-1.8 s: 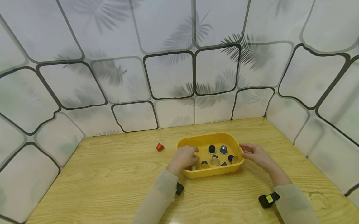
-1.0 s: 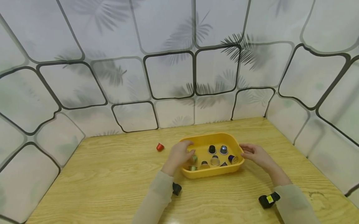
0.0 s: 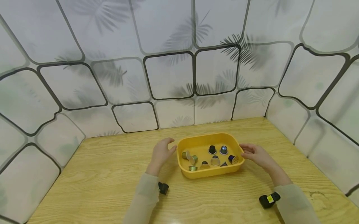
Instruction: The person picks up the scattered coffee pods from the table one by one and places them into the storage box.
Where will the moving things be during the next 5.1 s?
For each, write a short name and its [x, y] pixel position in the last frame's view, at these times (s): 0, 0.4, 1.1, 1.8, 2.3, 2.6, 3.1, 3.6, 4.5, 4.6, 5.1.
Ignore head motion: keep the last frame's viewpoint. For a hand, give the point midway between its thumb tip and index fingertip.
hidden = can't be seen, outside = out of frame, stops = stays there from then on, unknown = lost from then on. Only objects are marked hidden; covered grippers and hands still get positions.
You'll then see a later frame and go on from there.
red coffee pod: [161, 148] [161, 148] [161, 148] [161, 146] [161, 146] [162, 146] [165, 149] [165, 150] [168, 146] [169, 145] [175, 142]
left hand: [175, 143] [170, 144] [167, 145] [166, 144] [164, 143] [163, 145] [165, 152] [166, 153] [170, 148] [171, 147] [177, 143]

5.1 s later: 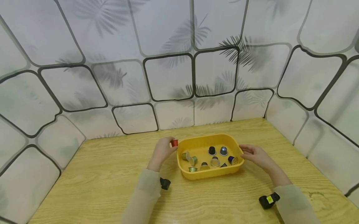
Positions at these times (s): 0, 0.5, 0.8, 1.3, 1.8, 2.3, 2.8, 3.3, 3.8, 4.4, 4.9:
red coffee pod: [174, 143] [180, 143] [186, 144] [196, 148] [200, 150] [201, 153] [201, 156] stops
left hand: [177, 144] [182, 143] [188, 145] [197, 150] [202, 152] [203, 155] [202, 158] [202, 160] [201, 160] [202, 158] [203, 154]

